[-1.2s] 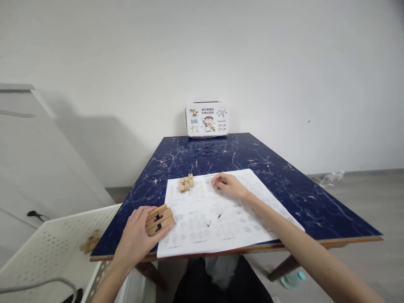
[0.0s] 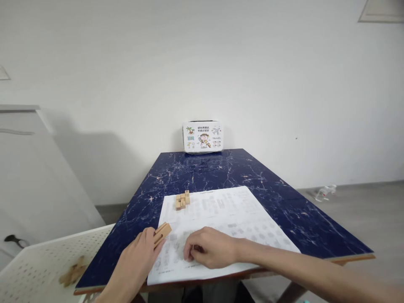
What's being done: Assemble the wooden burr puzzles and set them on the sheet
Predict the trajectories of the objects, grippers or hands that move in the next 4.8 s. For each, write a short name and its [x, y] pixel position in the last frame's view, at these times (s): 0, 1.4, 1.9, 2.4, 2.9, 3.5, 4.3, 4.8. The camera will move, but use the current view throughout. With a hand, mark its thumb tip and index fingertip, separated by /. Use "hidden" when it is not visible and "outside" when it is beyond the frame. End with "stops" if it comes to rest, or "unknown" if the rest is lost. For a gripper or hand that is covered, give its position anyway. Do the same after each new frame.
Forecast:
brown slotted wooden cross puzzle: [162, 233] [203, 198] [200, 194] [197, 192] [200, 190] [202, 190] [206, 190] [208, 189]
notched brown wooden slat: hidden [219, 186] [220, 190] [215, 188] [214, 186] [211, 193] stops
notched brown wooden slat: hidden [210, 196] [208, 208] [213, 213] stops
left hand: [159, 239]/[153, 245] [210, 194]/[213, 201] [206, 193]/[207, 201] [203, 192]/[204, 197] [206, 193]/[204, 191] [204, 197]/[203, 186] [204, 201]/[206, 184] [209, 198]/[207, 182]
right hand: [196, 257]/[187, 267] [218, 187]/[221, 195] [219, 190]/[223, 198] [218, 193]/[218, 198] [218, 190]/[217, 198] [216, 195]/[216, 202] [217, 197]/[215, 200] [216, 196]/[216, 203]

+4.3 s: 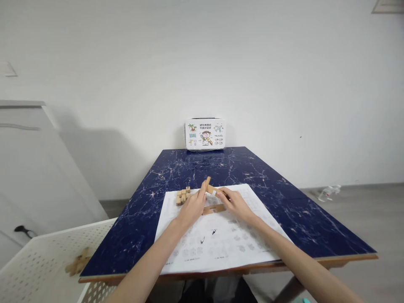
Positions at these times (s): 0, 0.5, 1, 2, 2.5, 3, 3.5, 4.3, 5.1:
left hand: [205, 197]/[207, 180] [210, 194]/[208, 178] [211, 197]/[216, 185] [209, 194]/[212, 183] [210, 193]/[211, 181] [210, 192]/[211, 181] [211, 197]/[206, 176] [204, 182]/[210, 183] [200, 180]/[205, 186]
right hand: [218, 193]/[215, 196] [217, 192]/[217, 199] [216, 194]/[218, 203] [214, 193]/[218, 203] [214, 193]/[218, 202] [214, 193]/[217, 202] [218, 188]/[219, 199] [220, 186]/[218, 199] [210, 206]/[219, 209]

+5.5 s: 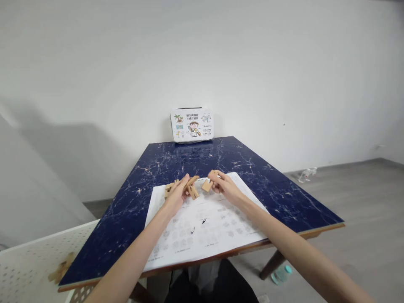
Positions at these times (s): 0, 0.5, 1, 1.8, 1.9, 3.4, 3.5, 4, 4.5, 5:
brown slotted wooden cross puzzle: [192, 186] [196, 189] [196, 189] [195, 194] [195, 191] [231, 171] stops
notched brown wooden slat: [210, 183] [201, 181] [201, 184] hidden hidden hidden hidden hidden hidden hidden
pale wooden block burr puzzle: [170, 189] [170, 189] [170, 189] [170, 189] [170, 189] [170, 189] [171, 187] [176, 184] [195, 190] [192, 191]
left hand: [190, 175]/[195, 180] [194, 178]/[199, 185] [194, 178]/[198, 183] [194, 179]/[194, 182] [194, 178]/[195, 182] [191, 175]/[194, 177] [187, 174]/[189, 177] [182, 182]/[176, 178] [203, 201]/[198, 178] [194, 203]/[190, 188]
right hand: [210, 175]/[211, 179] [208, 177]/[207, 181] [206, 182]/[203, 184] [201, 190]/[198, 193] [200, 190]/[198, 194] [222, 166]/[225, 173] [217, 168]/[222, 175] [210, 175]/[214, 181] [203, 187]/[204, 183] [199, 198]/[198, 183]

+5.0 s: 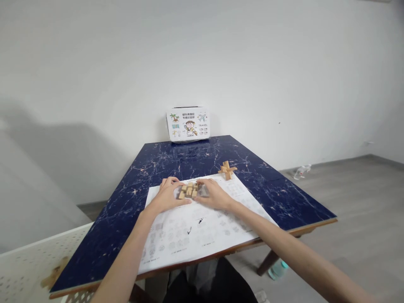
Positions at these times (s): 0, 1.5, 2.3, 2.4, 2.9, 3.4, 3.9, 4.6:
pale wooden block burr puzzle: [188, 191] [188, 188] [192, 186] [192, 186] [195, 188] [199, 194] [189, 180] [184, 179]
left hand: [190, 203]/[186, 188] [181, 189]/[181, 178] [194, 193]/[191, 180] [193, 192]/[191, 179] [197, 195]/[198, 183] [210, 207]/[205, 188] [199, 185]/[191, 174] [194, 183]/[187, 174]
right hand: [196, 199]/[195, 183] [199, 187]/[201, 172] [194, 193]/[198, 180] [193, 194]/[197, 182] [192, 194]/[198, 184] [195, 188]/[199, 189] [204, 175]/[202, 183] [196, 197]/[196, 191]

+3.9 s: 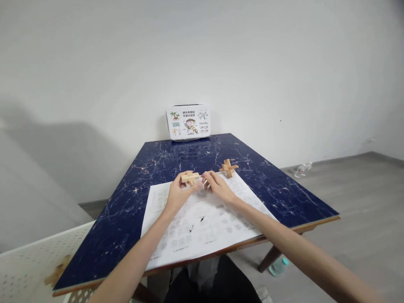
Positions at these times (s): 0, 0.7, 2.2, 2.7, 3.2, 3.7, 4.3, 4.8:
pale wooden block burr puzzle: [190, 178] [185, 177] [191, 181] [195, 184] [196, 185] stops
left hand: [200, 183]/[192, 172] [195, 181]/[188, 172] [200, 187]/[191, 172] [201, 192]/[196, 175] [201, 195]/[197, 177] [197, 184]/[198, 178] [204, 194]/[198, 176] [202, 196]/[200, 180]
right hand: [205, 173]/[203, 181] [197, 195]/[197, 189] [202, 179]/[204, 184] [202, 186]/[204, 184] [202, 187]/[203, 185] [201, 186]/[203, 184] [203, 185]/[204, 183] [201, 188]/[201, 186]

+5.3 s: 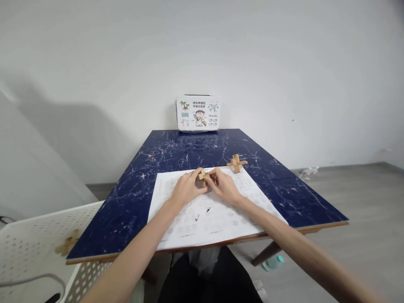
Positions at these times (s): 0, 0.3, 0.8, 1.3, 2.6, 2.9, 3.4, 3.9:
pale wooden block burr puzzle: [203, 177] [202, 178] [202, 175] [204, 177] [248, 177] stops
left hand: [205, 186]/[206, 172] [206, 188]/[207, 174] [210, 181]/[207, 168] [210, 187]/[209, 170] [210, 183]/[209, 179] [178, 199]/[178, 193] [155, 206]/[156, 203] [150, 207]/[151, 203]
right hand: [207, 179]/[208, 177] [206, 181]/[207, 179] [209, 172]/[208, 175] [209, 173]/[213, 182] [241, 199]/[240, 191] [229, 197]/[227, 196] [231, 198]/[229, 203] [234, 194]/[232, 196]

